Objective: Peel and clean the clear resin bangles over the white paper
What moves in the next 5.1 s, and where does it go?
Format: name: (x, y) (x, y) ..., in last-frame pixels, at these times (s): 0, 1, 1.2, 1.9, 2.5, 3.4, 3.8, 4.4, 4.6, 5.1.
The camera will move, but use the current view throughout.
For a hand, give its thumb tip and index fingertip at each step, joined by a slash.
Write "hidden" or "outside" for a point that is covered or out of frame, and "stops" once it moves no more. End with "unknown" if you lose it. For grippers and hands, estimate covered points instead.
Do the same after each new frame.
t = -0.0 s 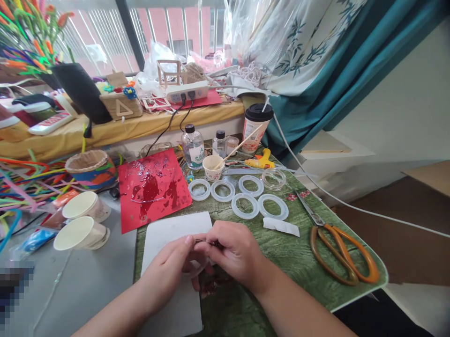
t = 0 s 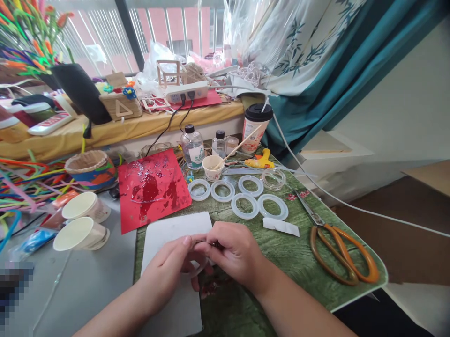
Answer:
clear resin bangle: (194, 256) (185, 250) (191, 250) (184, 243) (185, 243) (179, 247) (187, 247) (183, 241) (181, 242) (177, 246)
small folded sandpaper piece: (213, 243) (201, 234) (200, 238) (197, 236) (196, 241) (188, 247) (197, 236) (193, 236) (192, 235) (191, 247)
left hand: (197, 233)/(216, 239) (187, 224)/(201, 230) (188, 226)/(202, 229) (179, 222)/(194, 224) (174, 224)/(190, 220) (160, 227)/(181, 228) (186, 229)/(197, 228) (173, 217)/(190, 220) (169, 216)/(186, 220) (165, 219)/(180, 225)
right hand: (196, 245)/(207, 252) (194, 241)/(214, 247) (194, 241)/(213, 249) (191, 238)/(213, 246) (189, 236)/(211, 250) (181, 245)/(188, 261) (195, 236)/(201, 250) (194, 236)/(203, 253) (194, 234)/(204, 252) (186, 250)/(201, 265)

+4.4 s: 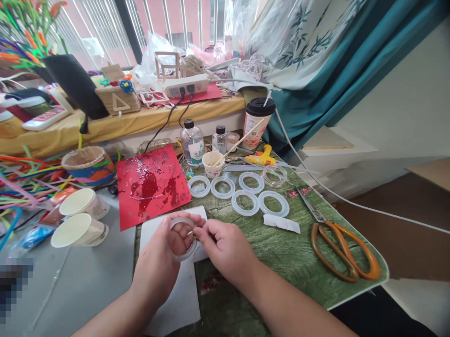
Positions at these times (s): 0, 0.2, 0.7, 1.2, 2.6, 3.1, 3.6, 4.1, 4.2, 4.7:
clear resin bangle: (182, 239) (180, 239) (176, 243) (174, 250) (176, 241) (170, 242) (162, 246) (179, 241) (185, 235) (187, 233)
small folded sandpaper piece: (193, 233) (191, 232) (190, 244) (188, 247) (189, 244) (182, 259) (177, 260) (206, 214) (209, 213) (215, 208)
left hand: (172, 214)/(189, 217) (168, 213)/(185, 217) (164, 216)/(179, 222) (162, 222)/(176, 231) (164, 215)/(181, 220) (148, 222)/(172, 224) (137, 226)/(162, 224) (180, 219)/(186, 214) (182, 212)/(192, 210) (193, 220)/(196, 221)
right hand: (194, 233)/(203, 250) (193, 231)/(203, 249) (185, 247)/(200, 262) (182, 254)/(200, 273) (189, 243)/(202, 260) (178, 248)/(197, 270) (173, 252)/(193, 268) (206, 212)/(201, 216) (209, 210)/(204, 214) (213, 207)/(209, 214)

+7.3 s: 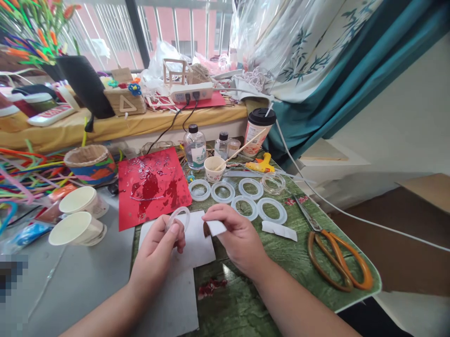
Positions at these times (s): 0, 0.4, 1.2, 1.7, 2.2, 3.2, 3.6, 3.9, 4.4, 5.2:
clear resin bangle: (179, 225) (187, 232) (195, 227) (188, 238) (186, 234) (194, 248) (190, 252) (189, 249) (189, 250) (188, 254)
small folded sandpaper piece: (214, 227) (202, 233) (199, 223) (210, 227) (197, 230) (198, 235) (186, 256) (186, 251) (190, 250) (186, 253)
left hand: (179, 222)/(177, 236) (202, 238)/(177, 244) (191, 226)/(195, 243) (182, 218)/(185, 239) (177, 218)/(193, 220) (190, 229)/(209, 224) (187, 222)/(208, 230) (185, 220)/(203, 229) (186, 221)/(204, 230) (174, 233)/(209, 225)
right hand: (209, 222)/(202, 222) (209, 228)/(196, 226) (199, 224)/(195, 236) (204, 226)/(207, 237) (196, 235)/(195, 243) (196, 242)/(197, 254) (188, 260)/(186, 265) (190, 254)/(185, 259) (194, 251)/(192, 261) (182, 260)/(193, 277)

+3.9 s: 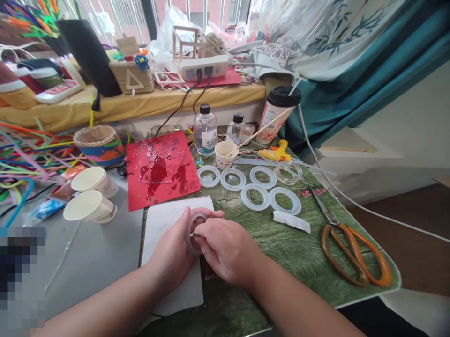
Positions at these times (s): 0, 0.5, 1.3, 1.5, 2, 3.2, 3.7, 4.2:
small folded sandpaper piece: (195, 235) (199, 234) (195, 237) (199, 235) (212, 209) (205, 227) (216, 219) (212, 218)
left hand: (193, 205)/(212, 214) (194, 205)/(212, 215) (183, 216)/(218, 211) (207, 246)/(218, 214) (198, 213)/(202, 202) (210, 238)/(214, 217) (206, 232)/(211, 212) (202, 217)/(206, 212)
right hand: (199, 238)/(193, 242) (202, 235)/(201, 245) (190, 243)/(201, 259) (191, 242)/(193, 257) (214, 204)/(213, 220) (207, 224)/(212, 239) (209, 217)/(215, 233) (207, 218)/(213, 231)

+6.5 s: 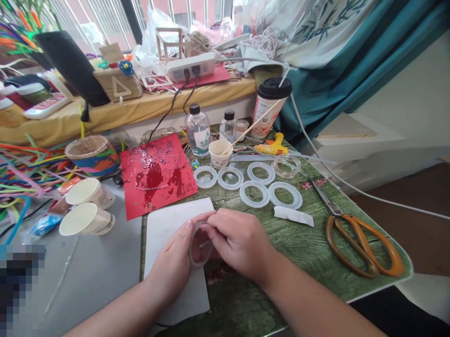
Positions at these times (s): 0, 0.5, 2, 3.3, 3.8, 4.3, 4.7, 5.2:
clear resin bangle: (201, 243) (199, 242) (201, 237) (181, 228) (183, 231) (186, 231) (192, 240) (190, 237)
small folded sandpaper piece: (202, 224) (202, 222) (204, 235) (200, 222) (206, 223) (204, 223) (216, 233) (212, 225)
left hand: (195, 216)/(216, 216) (191, 216)/(208, 211) (194, 222)/(211, 215) (195, 224)/(193, 211) (196, 222)/(200, 217) (197, 222)/(203, 216) (209, 235)/(221, 228) (206, 234)/(207, 225)
right hand: (204, 231)/(210, 245) (205, 225)/(212, 241) (202, 238)/(211, 254) (208, 231)/(188, 227) (208, 231)/(199, 227) (200, 233)/(200, 227) (206, 235)/(209, 227) (211, 221)/(203, 227)

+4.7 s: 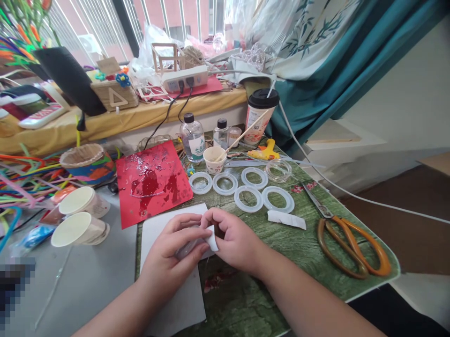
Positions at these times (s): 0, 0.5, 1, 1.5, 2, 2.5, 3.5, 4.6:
clear resin bangle: (187, 246) (184, 243) (171, 234) (176, 239) (177, 238) (178, 237) (181, 236) (193, 242)
small folded sandpaper piece: (210, 239) (206, 231) (195, 222) (203, 230) (200, 230) (205, 227) (202, 228) (193, 236)
left hand: (203, 241)/(215, 234) (201, 240)/(201, 231) (182, 225)/(188, 225) (186, 231)/(194, 228) (189, 229)/(196, 230) (194, 229)/(197, 229) (196, 229)/(199, 228) (188, 230)/(205, 222)
right hand: (201, 241)/(204, 232) (206, 227)/(198, 233) (196, 232)/(194, 225) (200, 245)/(205, 245) (198, 237)/(189, 239) (195, 229)/(207, 241) (195, 234)/(195, 248) (197, 248)/(202, 266)

